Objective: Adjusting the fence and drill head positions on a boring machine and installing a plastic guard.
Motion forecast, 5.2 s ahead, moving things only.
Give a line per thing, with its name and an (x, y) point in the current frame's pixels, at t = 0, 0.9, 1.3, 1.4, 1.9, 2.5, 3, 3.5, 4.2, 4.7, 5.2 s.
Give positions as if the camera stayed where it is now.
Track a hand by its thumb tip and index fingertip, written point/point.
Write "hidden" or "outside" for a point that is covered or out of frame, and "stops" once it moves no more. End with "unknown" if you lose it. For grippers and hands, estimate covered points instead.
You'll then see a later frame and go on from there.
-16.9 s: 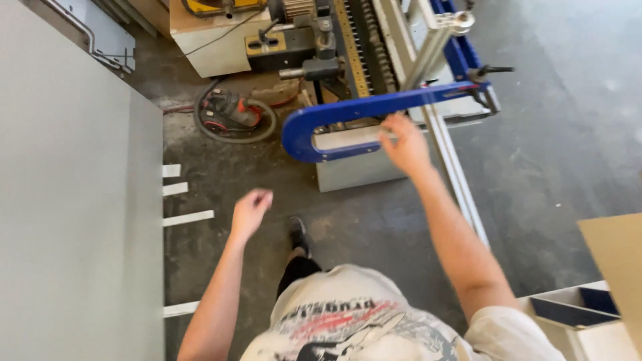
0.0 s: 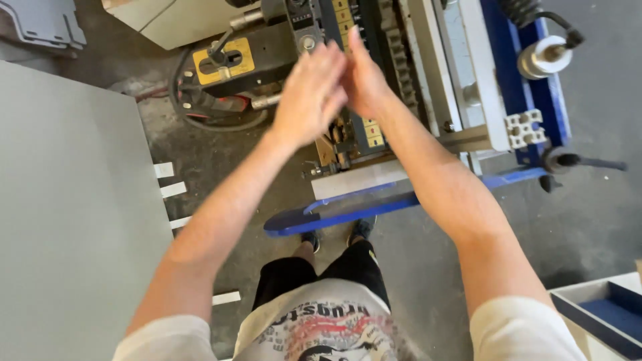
left hand: (356, 111)/(351, 68) (327, 143)/(334, 132) (318, 143)/(314, 141) (323, 146)/(321, 141) (320, 142)/(316, 136) (326, 142)/(331, 133) (322, 138)/(328, 130) (318, 141)/(319, 133) (322, 137)/(323, 132) (321, 138)/(322, 138) (320, 139)/(316, 135)
right hand: (352, 37)/(311, 64) (406, 149)/(405, 160) (410, 140)/(407, 155) (410, 137)/(408, 153) (414, 137)/(410, 155) (414, 132)/(409, 151) (411, 127)/(407, 146) (413, 133)/(408, 151) (415, 129)/(411, 146) (407, 125)/(406, 143) (406, 125)/(403, 145)

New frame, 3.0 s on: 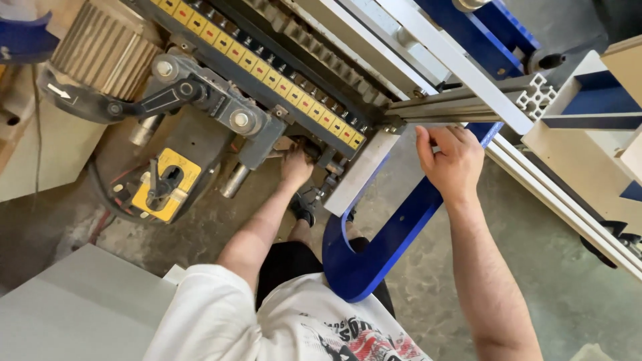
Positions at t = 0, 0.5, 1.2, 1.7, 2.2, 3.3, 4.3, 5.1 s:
black adjustment crank knob: (307, 149) (304, 149) (305, 146) (305, 148) (303, 149) (302, 150) (336, 195) hidden
left hand: (308, 157)/(306, 146) (304, 159)/(298, 152) (305, 154)/(301, 149) (305, 156)/(303, 154) (305, 157)/(296, 154) (298, 159)/(296, 160) (326, 230)/(324, 217) (186, 335)/(197, 297)
right hand: (419, 125)/(425, 142) (423, 128)/(427, 144) (423, 125)/(427, 139) (414, 127)/(423, 141) (415, 129)/(422, 145) (415, 129)/(423, 144) (412, 137)/(417, 135) (243, 316)/(228, 280)

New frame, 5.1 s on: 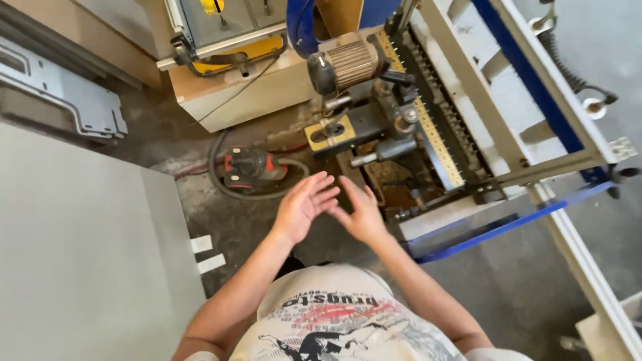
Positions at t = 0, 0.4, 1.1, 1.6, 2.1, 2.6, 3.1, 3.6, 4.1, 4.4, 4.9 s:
small black plastic guard piece: hidden (219, 18) (219, 18) (222, 25) (308, 105) (472, 177) (463, 179) (454, 184) (457, 181) (458, 177) hidden
left hand: (312, 179)/(323, 172) (261, 134)/(259, 144) (227, 43)/(227, 47) (224, 26)/(222, 26) (309, 107)/(313, 107) (391, 163)/(401, 157) (412, 175)/(421, 164) (415, 165)/(422, 164) (414, 165)/(423, 164) (412, 165)/(420, 164) (417, 170)/(430, 164)
right hand: (331, 213)/(342, 180) (312, 156)/(321, 143) (292, 90)/(292, 90) (300, 116)/(302, 116) (299, 113)/(308, 108) (466, 175)/(471, 175) (461, 176)/(463, 181) (454, 178)/(457, 186) (458, 174)/(457, 183) (458, 171)/(456, 177) (456, 174)/(442, 174)

